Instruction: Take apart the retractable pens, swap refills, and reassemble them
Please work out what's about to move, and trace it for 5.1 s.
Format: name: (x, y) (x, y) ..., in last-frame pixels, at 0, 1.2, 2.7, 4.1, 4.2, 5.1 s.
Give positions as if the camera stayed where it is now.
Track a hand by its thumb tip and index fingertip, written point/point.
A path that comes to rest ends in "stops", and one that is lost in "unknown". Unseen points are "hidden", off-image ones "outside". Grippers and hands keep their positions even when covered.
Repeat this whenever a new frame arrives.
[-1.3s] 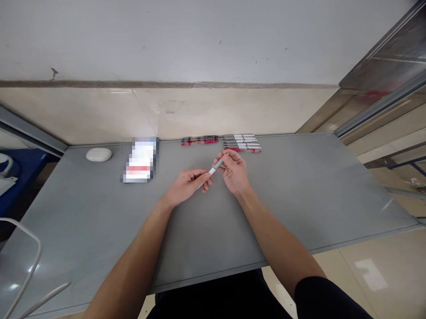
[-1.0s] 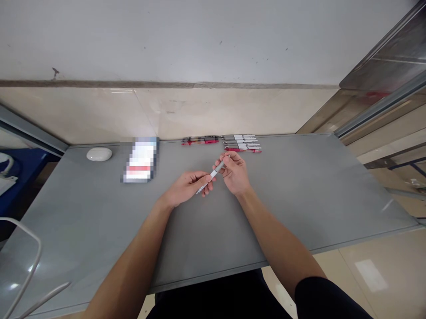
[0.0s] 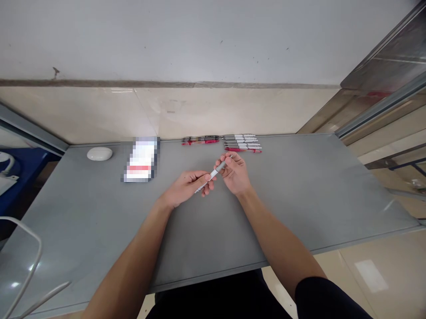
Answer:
white pen with grey grip: (213, 175) (213, 174) (200, 152) (234, 166) (234, 166) (232, 162)
left hand: (211, 176)/(215, 185) (212, 178)/(213, 187) (207, 154)/(204, 155) (208, 179)/(203, 161) stops
right hand: (226, 158)/(227, 157) (225, 159)/(227, 157) (222, 157)/(219, 156) (258, 154)/(253, 156) (258, 154)/(253, 157) (253, 156)/(253, 161)

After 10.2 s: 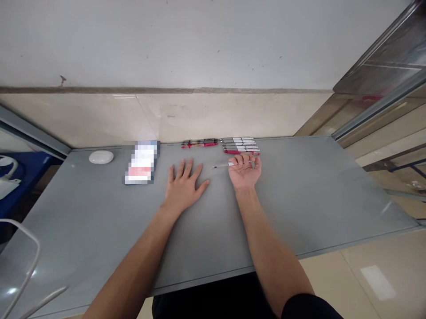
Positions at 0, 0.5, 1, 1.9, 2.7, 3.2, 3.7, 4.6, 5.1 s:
white pen with grey grip: (232, 164) (231, 164) (225, 167) (219, 171) (238, 154) (240, 155) (242, 155) stops
right hand: (256, 156)/(252, 163) (259, 155)/(251, 162) (253, 153)/(242, 165) (218, 176)/(206, 174) (242, 155)/(235, 155) (242, 154)/(234, 154) (235, 159)/(230, 155) (208, 182)/(207, 169) (209, 179)/(209, 168)

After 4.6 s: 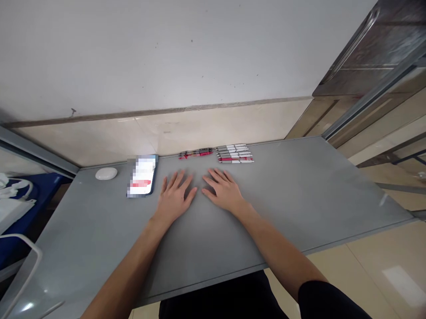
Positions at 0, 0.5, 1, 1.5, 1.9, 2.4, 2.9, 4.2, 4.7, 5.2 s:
red retractable pen: (196, 155) (196, 155) (198, 155) (199, 158) (199, 158) (206, 174) (205, 182) stops
left hand: (195, 189)/(193, 176) (192, 160)/(196, 156) (195, 157)/(196, 157) (193, 157)/(196, 159) (195, 159)/(198, 161) (206, 175)/(208, 181) (207, 185)/(209, 187) (208, 183)/(212, 191) (209, 184)/(212, 187) (208, 182)/(211, 184)
right hand: (204, 190)/(204, 178) (206, 187)/(205, 176) (208, 183)/(206, 175) (208, 183)/(207, 175) (208, 183)/(206, 175) (219, 162)/(214, 155) (211, 163)/(213, 162) (216, 164)/(214, 162) (216, 165)/(218, 164) (214, 165)/(218, 164)

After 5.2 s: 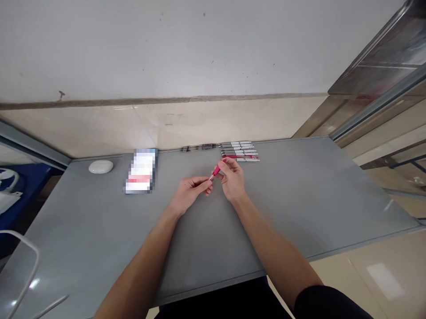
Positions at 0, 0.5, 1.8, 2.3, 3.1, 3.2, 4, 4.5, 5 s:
right hand: (220, 163)/(223, 162) (221, 163)/(223, 161) (219, 164)/(220, 161) (219, 164)/(219, 159) (220, 164)/(219, 159) (220, 164)/(219, 159) (219, 165)/(219, 160) (221, 164)/(219, 158) (223, 157)/(222, 151)

